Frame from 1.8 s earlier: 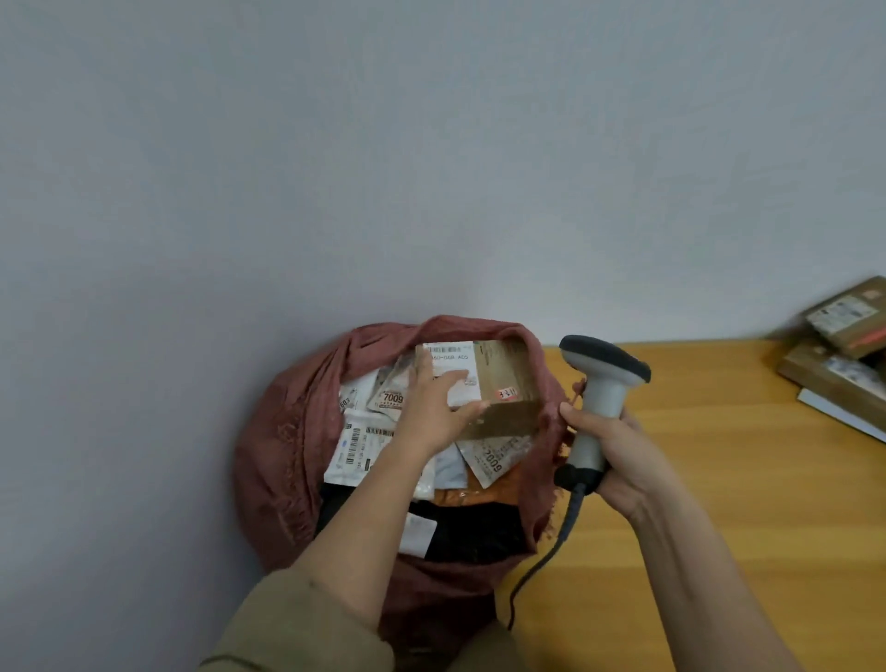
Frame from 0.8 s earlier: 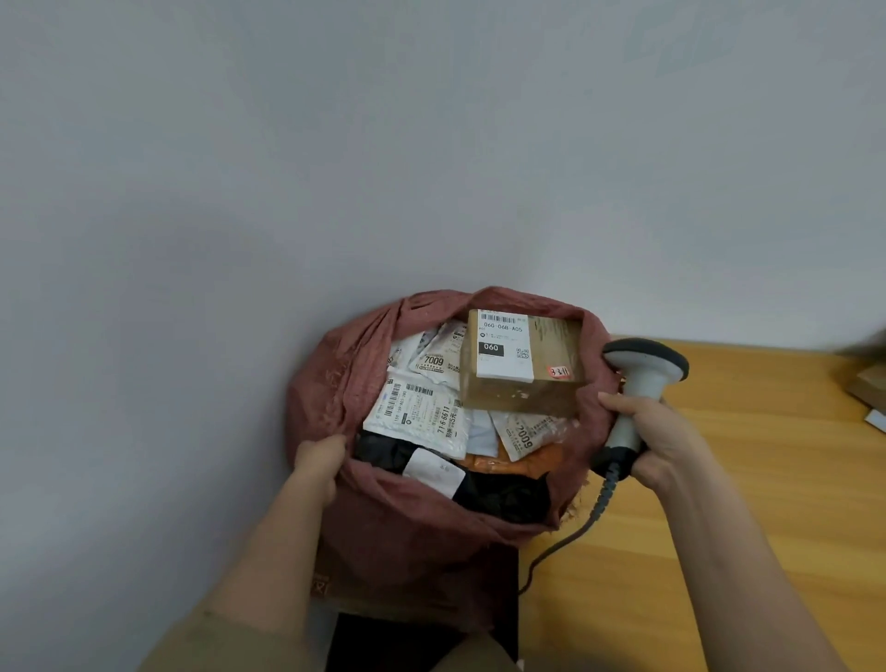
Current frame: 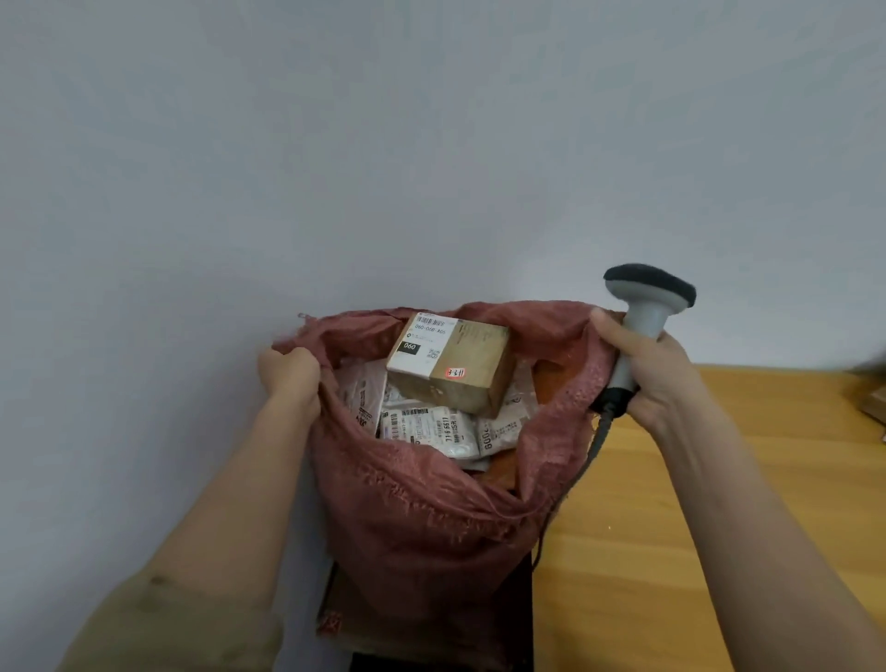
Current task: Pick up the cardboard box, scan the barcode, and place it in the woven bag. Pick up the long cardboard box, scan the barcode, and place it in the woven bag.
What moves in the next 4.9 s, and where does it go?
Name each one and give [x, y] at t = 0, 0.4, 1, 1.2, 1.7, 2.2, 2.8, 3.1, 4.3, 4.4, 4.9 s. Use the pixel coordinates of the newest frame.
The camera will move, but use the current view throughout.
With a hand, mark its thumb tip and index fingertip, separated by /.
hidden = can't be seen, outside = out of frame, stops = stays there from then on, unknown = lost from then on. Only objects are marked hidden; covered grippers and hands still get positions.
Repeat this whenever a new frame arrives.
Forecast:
handheld barcode scanner: [641, 323] [640, 308] [651, 255] [629, 266] [649, 337] [666, 343] [684, 361] [690, 395] outside outside outside
red woven bag: [443, 464] [444, 460] [423, 421] [426, 439] [441, 458] [433, 447] [448, 440] [443, 451] [415, 427] stops
small cardboard box with white and black label: [450, 360] [450, 360] [450, 360] [450, 360] [450, 360] [465, 372] [504, 343] stops
left hand: [295, 360]/[300, 343] [337, 312]/[338, 322] [201, 261]/[250, 261] [232, 274]/[276, 278] [293, 326]/[278, 333] [483, 414]/[414, 350] [491, 381]/[488, 385] [463, 480]/[443, 488] [596, 543]/[611, 554] [645, 554]/[653, 561] outside
right hand: [587, 315]/[594, 317] [590, 320]/[593, 311] [587, 260]/[590, 245] [574, 268]/[578, 256] [596, 335]/[594, 324] [617, 345]/[625, 337] [637, 355]/[640, 353] [649, 384]/[653, 385] outside outside outside

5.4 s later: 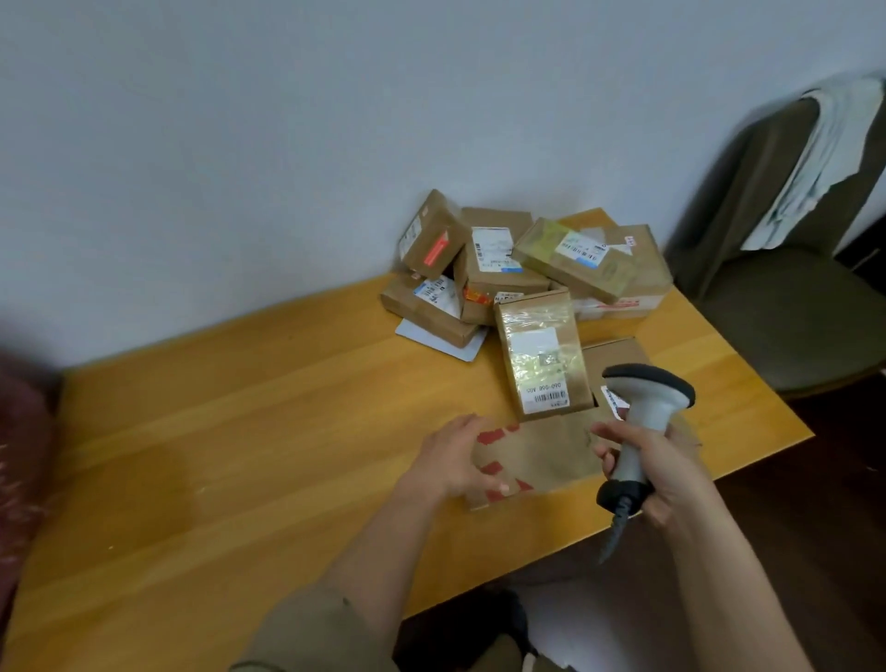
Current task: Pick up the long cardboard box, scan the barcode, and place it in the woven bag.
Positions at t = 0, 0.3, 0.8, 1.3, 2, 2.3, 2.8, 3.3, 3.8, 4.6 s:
handheld barcode scanner: [642, 424] [625, 407] [524, 400] [444, 437] [456, 428] [448, 430] [359, 451] [346, 447] [338, 438] [199, 433]
long cardboard box with red print: [537, 454] [528, 456] [373, 461] [358, 473] [344, 463] [340, 461] [314, 468] [310, 468] [306, 467] [213, 483]
left hand: [507, 487]/[491, 414] [487, 508]/[478, 429] [349, 530]/[310, 474] [302, 501]/[296, 519] [315, 510]/[322, 507] [388, 525]/[298, 484] [341, 546]/[265, 517] [336, 538]/[261, 506] [328, 531]/[254, 494] [236, 540]/[151, 515]
right hand: [595, 426]/[611, 416] [585, 408]/[595, 404] [489, 408]/[500, 398] [410, 434]/[426, 430] [430, 430]/[437, 422] [423, 431]/[428, 426] [343, 444]/[339, 459] [331, 441]/[338, 467] [323, 434]/[331, 458] [174, 425]/[204, 452]

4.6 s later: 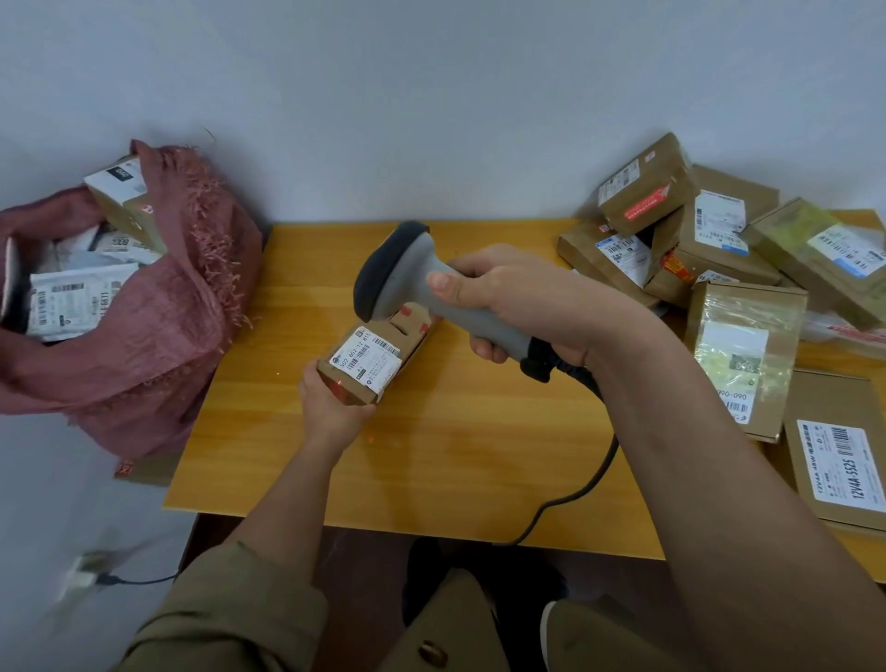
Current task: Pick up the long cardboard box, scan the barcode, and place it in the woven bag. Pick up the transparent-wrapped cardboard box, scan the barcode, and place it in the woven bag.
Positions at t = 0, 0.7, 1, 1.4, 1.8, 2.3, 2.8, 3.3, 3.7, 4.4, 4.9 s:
handheld barcode scanner: [432, 291] [426, 292] [423, 291] [434, 280] [342, 229] [141, 145] [259, 184] [644, 277] [875, 348] [744, 291] [613, 289]
long cardboard box with red print: [377, 352] [375, 355] [375, 354] [378, 350] [314, 306] outside [24, 278] hidden hidden hidden [100, 280]
transparent-wrapped cardboard box: [745, 356] [745, 356] [745, 356] [745, 356] [745, 356] [745, 356] [745, 356] [745, 356] [718, 366] [576, 361] [465, 401]
left hand: [377, 407]/[321, 359] [373, 410]/[319, 360] [372, 411]/[317, 360] [373, 409]/[320, 359] [324, 367]/[260, 319] [63, 288]/outside [116, 274]/[77, 252] [414, 284]/[411, 269] [686, 373]/[645, 356] [550, 367]/[542, 356] [472, 400]/[394, 370]
right hand: [419, 275]/[427, 311] [418, 280]/[424, 317] [416, 278]/[424, 314] [422, 266]/[428, 305] [306, 225]/[313, 244] [85, 134]/[117, 154] [223, 177]/[242, 182] [607, 270]/[622, 257] [829, 336]/[846, 332] [710, 290]/[722, 279] [584, 294]/[590, 282]

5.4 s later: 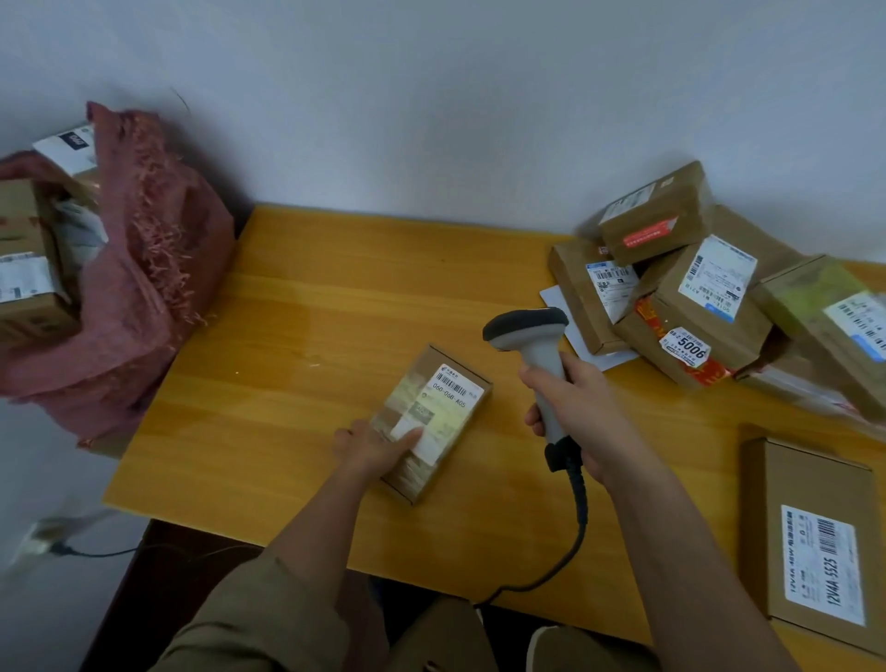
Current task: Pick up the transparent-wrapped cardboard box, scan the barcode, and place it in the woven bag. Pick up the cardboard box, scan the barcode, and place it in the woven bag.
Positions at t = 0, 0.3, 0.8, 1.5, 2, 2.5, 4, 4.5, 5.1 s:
handheld barcode scanner: [543, 371] [519, 376] [532, 369] [541, 379] [540, 374] [471, 294] [393, 279] [844, 471] [821, 529]
transparent-wrapped cardboard box: [429, 421] [433, 411] [439, 404] [443, 402] [453, 387] [368, 341] [56, 221] stops
flat cardboard box with white labels: [817, 546] [817, 546] [817, 546] [817, 546] [817, 546] [817, 546] [817, 546] outside [750, 508]
left hand: [420, 430]/[361, 423] [429, 423]/[382, 435] [441, 417]/[416, 440] [484, 427]/[407, 432] [465, 409]/[438, 420] [371, 361]/[355, 377] [249, 243]/[263, 233] [605, 412]/[616, 424] [646, 467]/[638, 468]
right hand: [517, 365]/[519, 371] [509, 348]/[495, 368] [523, 340]/[506, 366] [528, 351]/[515, 381] [530, 345]/[513, 375] [452, 257]/[437, 301] [358, 261]/[365, 272] [809, 452]/[832, 454] [788, 525]/[815, 516]

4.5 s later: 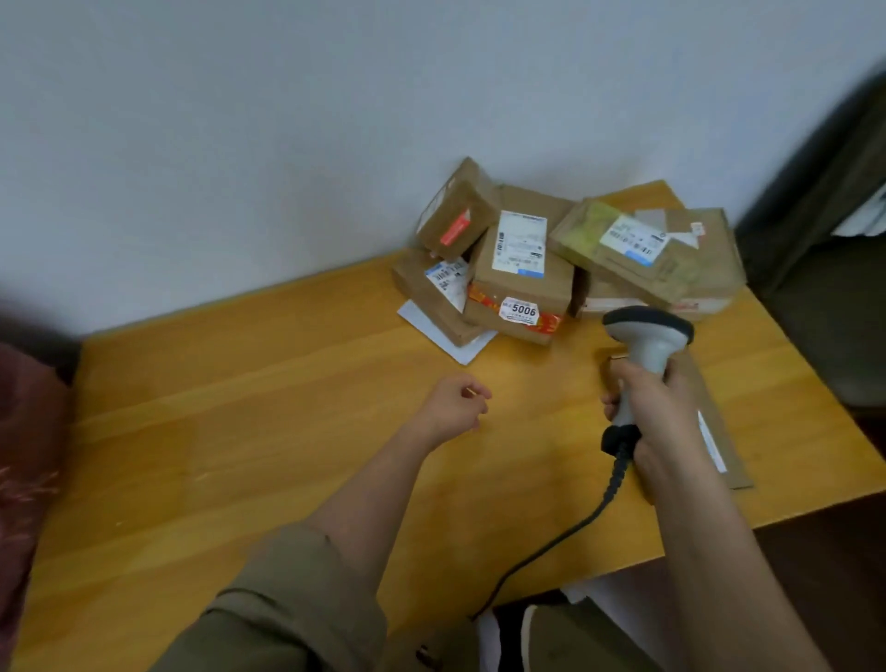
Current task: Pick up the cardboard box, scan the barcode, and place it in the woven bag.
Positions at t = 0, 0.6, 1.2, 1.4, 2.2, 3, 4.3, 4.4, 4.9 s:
handheld barcode scanner: [641, 366] [667, 412] [480, 428] [440, 427] [452, 393] [438, 410] [346, 420] [346, 421] [331, 425]
flat cardboard box with white labels: [699, 423] [617, 420] [421, 446] [368, 450] [337, 464] [378, 443] [316, 476] [316, 476] [323, 469]
left hand: [477, 396]/[488, 402] [532, 425]/[529, 429] [434, 473]/[423, 475] [382, 475]/[382, 471] [305, 513]/[276, 469] [375, 511]/[324, 431] [358, 481]/[302, 511] [361, 480]/[303, 508] [349, 476]/[326, 498]
right hand: [615, 362]/[629, 356] [645, 421]/[661, 404] [463, 449]/[473, 413] [423, 445]/[431, 413] [434, 407]/[445, 385] [418, 419]/[425, 402] [326, 400]/[323, 426] [325, 401]/[322, 425] [309, 403]/[304, 431]

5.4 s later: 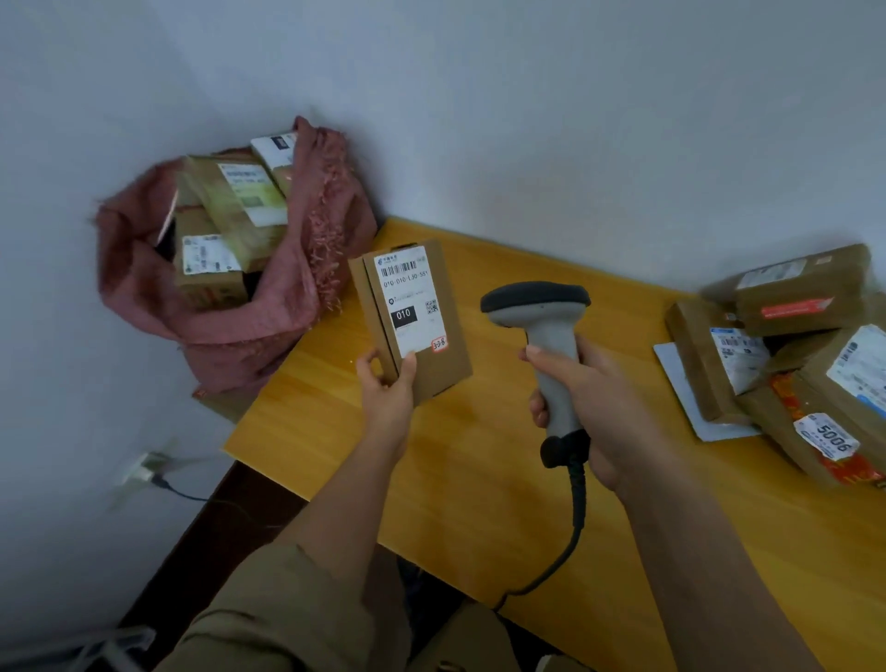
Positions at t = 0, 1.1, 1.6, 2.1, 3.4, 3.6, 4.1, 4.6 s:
handheld barcode scanner: [552, 353] [408, 263] [715, 329] outside outside [837, 406] [751, 412] [728, 421]
flat cardboard box with white labels: [410, 321] [236, 183] [253, 191] stops
large cardboard box with orange tape and 5006 sticker: [831, 399] [831, 399] [831, 399] [857, 381] [679, 388] [619, 395] [568, 396] [531, 396]
left hand: [410, 354]/[382, 348] [238, 244]/[223, 226] [477, 273]/[463, 253] [849, 367]/[734, 358] [620, 346]/[599, 344] [563, 341]/[552, 338] [543, 379]/[498, 379] [553, 394]/[478, 405]
right hand: [521, 343]/[520, 340] [384, 254]/[390, 252] [682, 312]/[684, 310] outside [883, 403]/[882, 396] [805, 388]/[811, 381] [721, 398]/[724, 390] [699, 408]/[698, 405]

